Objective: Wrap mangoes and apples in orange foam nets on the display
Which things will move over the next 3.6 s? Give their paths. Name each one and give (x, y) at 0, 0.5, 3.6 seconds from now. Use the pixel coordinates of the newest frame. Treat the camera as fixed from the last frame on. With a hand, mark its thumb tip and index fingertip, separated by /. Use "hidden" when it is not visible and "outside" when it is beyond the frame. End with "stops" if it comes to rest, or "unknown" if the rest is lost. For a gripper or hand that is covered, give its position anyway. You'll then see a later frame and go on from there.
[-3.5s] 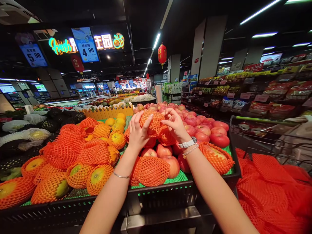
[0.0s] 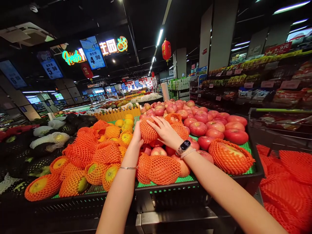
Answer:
red apple in orange foam net: (149, 131) (153, 130) (239, 142)
right hand: (159, 134)/(146, 121) (149, 134)/(160, 107) (156, 124)/(157, 121)

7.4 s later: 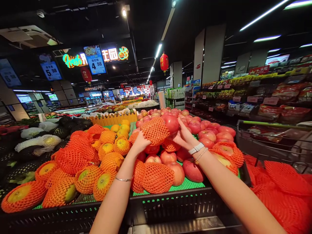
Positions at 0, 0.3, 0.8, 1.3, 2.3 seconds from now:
orange foam net: (155, 131) (158, 134) (162, 130) (156, 135) (159, 140)
red apple: (170, 125) (164, 133) (163, 132) (157, 136) (159, 140)
left hand: (155, 140)/(156, 131) (161, 143)/(164, 135) (143, 126)/(145, 126) (147, 124)/(159, 125) (148, 131)/(157, 129)
right hand: (176, 117)/(162, 121) (165, 127)/(159, 127) (166, 126)/(165, 121) (156, 142)/(158, 121) (162, 134)/(159, 127)

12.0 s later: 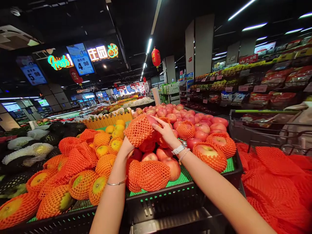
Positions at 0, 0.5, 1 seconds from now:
red apple: (152, 123) (148, 134) hidden

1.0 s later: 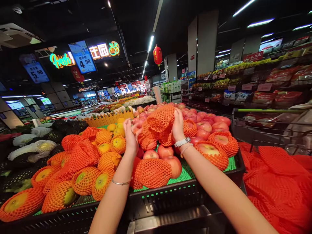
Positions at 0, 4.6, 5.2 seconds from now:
orange foam net: hidden (164, 141) (190, 168)
red apple: hidden (164, 141) (190, 168)
left hand: (131, 120)/(138, 119) (149, 128)/(161, 125) (140, 125)/(146, 121)

